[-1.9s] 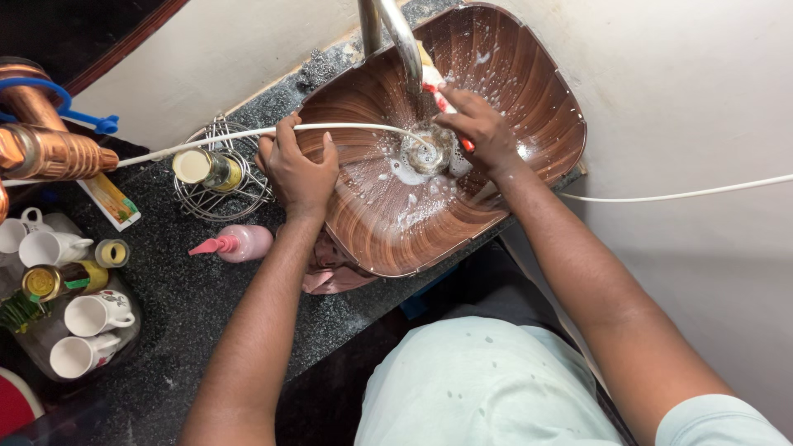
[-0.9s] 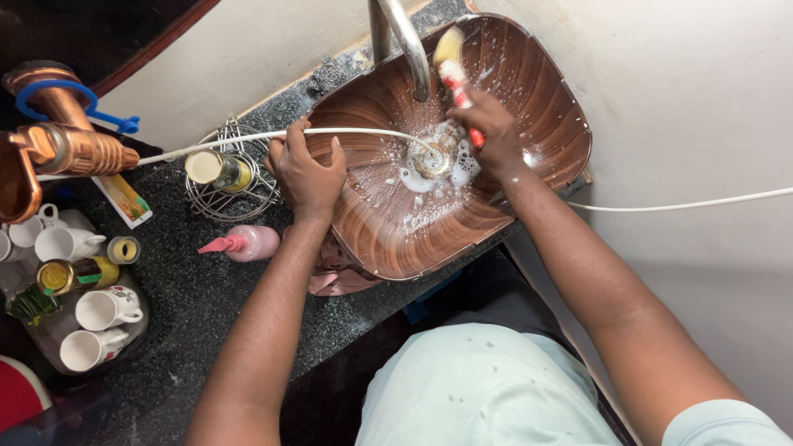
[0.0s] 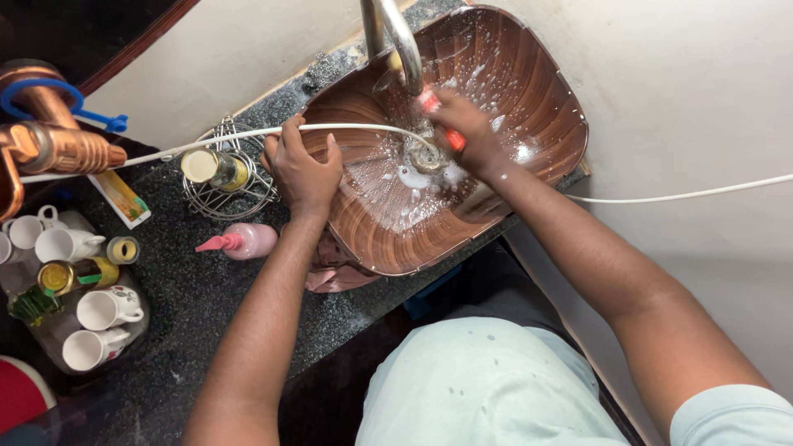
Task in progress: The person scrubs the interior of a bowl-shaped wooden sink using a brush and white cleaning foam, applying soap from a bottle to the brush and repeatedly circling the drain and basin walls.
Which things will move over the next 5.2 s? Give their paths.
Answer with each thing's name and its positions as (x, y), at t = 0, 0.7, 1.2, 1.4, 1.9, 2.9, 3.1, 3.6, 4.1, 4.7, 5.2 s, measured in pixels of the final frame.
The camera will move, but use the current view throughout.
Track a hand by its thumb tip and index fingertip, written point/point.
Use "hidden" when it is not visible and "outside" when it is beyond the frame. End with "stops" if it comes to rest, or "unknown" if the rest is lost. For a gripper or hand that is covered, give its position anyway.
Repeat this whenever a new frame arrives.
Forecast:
red-handled brush with pale bristles: (428, 102) (405, 125) (417, 105) (401, 127) (422, 117) (514, 59) (501, 65) (526, 74) (548, 93) (540, 133) (575, 148)
right hand: (438, 113)/(429, 103) (426, 143)/(418, 139) (429, 130)/(420, 123) (417, 142)/(413, 137) (439, 136)/(425, 128) (509, 92)/(502, 84) (501, 94)/(495, 82) (519, 104)/(515, 90) (539, 122)/(535, 108) (554, 148)/(552, 135) (584, 153)/(583, 142)

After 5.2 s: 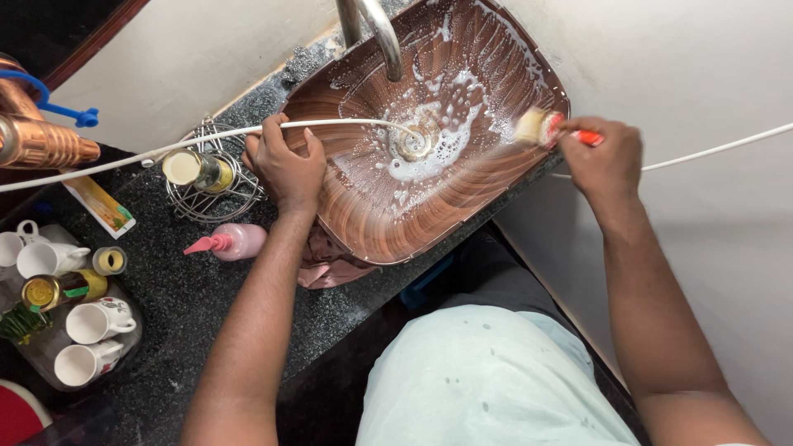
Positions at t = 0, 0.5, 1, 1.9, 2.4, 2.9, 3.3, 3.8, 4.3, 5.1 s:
red-handled brush with pale bristles: (558, 129) (559, 126) (537, 137) (502, 124) (464, 159) (462, 162) (415, 223) (431, 211) (527, 118) (423, 196)
right hand: (567, 133)/(565, 123) (565, 106)/(560, 110) (544, 109)/(544, 119) (514, 115)/(506, 117) (471, 152)/(464, 151) (466, 163)/(458, 163) (428, 202)/(420, 209) (430, 179)/(428, 192) (525, 102)/(538, 109) (434, 192)/(434, 199)

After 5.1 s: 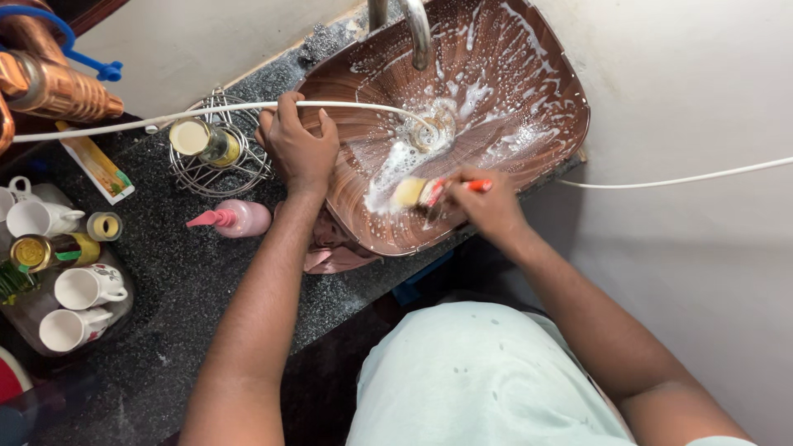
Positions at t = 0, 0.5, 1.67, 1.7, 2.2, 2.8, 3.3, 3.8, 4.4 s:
red-handled brush with pale bristles: (440, 190) (439, 201) (403, 204) (399, 199) (391, 202) (389, 118) (338, 149) (345, 136) (382, 96)
left hand: (320, 115)/(302, 99) (324, 117)/(304, 102) (309, 102)/(308, 100) (307, 103)/(307, 100) (295, 101)/(309, 95) (288, 108)/(306, 87) (294, 112)/(293, 75) (297, 112)/(289, 71) (344, 124)/(304, 62)
right hand: (451, 186)/(449, 194) (451, 200)/(451, 190) (416, 194)/(409, 199) (412, 190)/(403, 195) (399, 196)/(394, 203) (384, 145)/(383, 134) (349, 173)/(330, 158) (356, 165)/(343, 159) (383, 129)/(375, 113)

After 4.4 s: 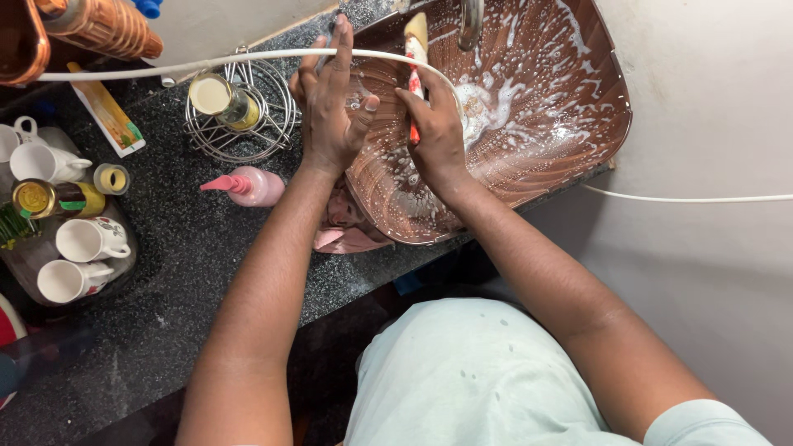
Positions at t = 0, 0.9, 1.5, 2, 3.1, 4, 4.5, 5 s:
red-handled brush with pale bristles: (415, 77) (432, 96) (425, 166) (470, 165) (512, 126) (516, 104) (498, 109) (502, 110)
left hand: (377, 101)/(341, 30) (370, 93)/(334, 32) (368, 89)/(330, 29) (363, 76)/(326, 39) (359, 76)/(327, 49) stops
right hand: (411, 112)/(405, 94) (421, 132)/(412, 127) (441, 179)/(442, 185) (484, 179)/(480, 173) (526, 140)/(518, 135) (537, 114)/(529, 110) (526, 117)/(512, 116) (530, 121)/(515, 119)

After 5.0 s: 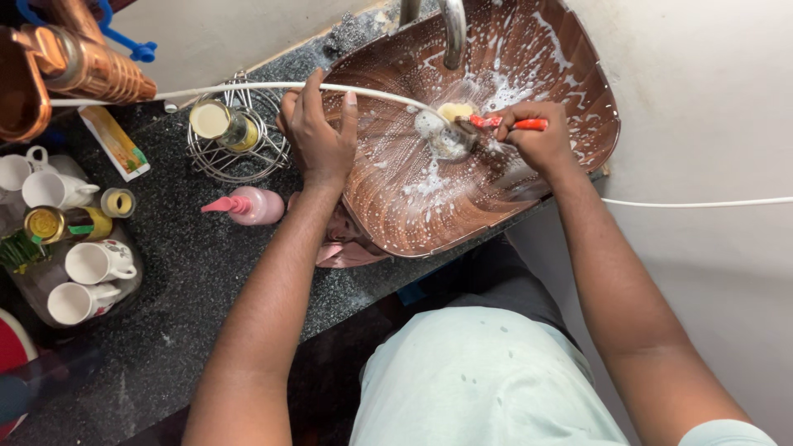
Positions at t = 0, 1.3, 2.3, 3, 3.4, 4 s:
red-handled brush with pale bristles: (491, 121) (518, 108) (523, 105) (509, 123) (531, 102) (517, 117)
right hand: (519, 131)/(503, 130) (536, 131)/(519, 127) (529, 124)/(525, 123) (521, 131)/(521, 133) (552, 113)/(541, 112) (545, 114)/(538, 113)

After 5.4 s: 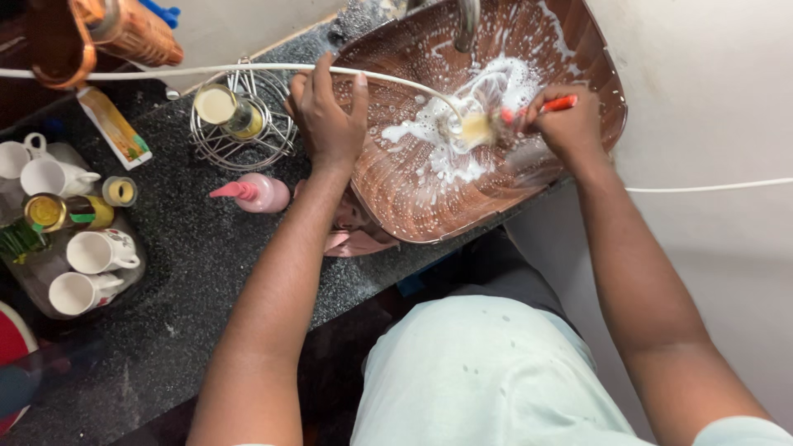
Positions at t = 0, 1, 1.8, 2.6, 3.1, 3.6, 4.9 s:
red-handled brush with pale bristles: (517, 115) (499, 149) (500, 152) (501, 150) (507, 138) (501, 145) (477, 94)
left hand: (357, 77)/(327, 58) (352, 79)/(322, 58) (357, 99)/(328, 79) (349, 101)/(328, 80) (352, 99)/(323, 65) stops
right hand: (532, 129)/(525, 131) (527, 136)/(520, 138) (516, 157)/(515, 158) (523, 156)/(516, 155) (529, 145)/(523, 144) (513, 148)/(511, 143) (489, 112)/(483, 110)

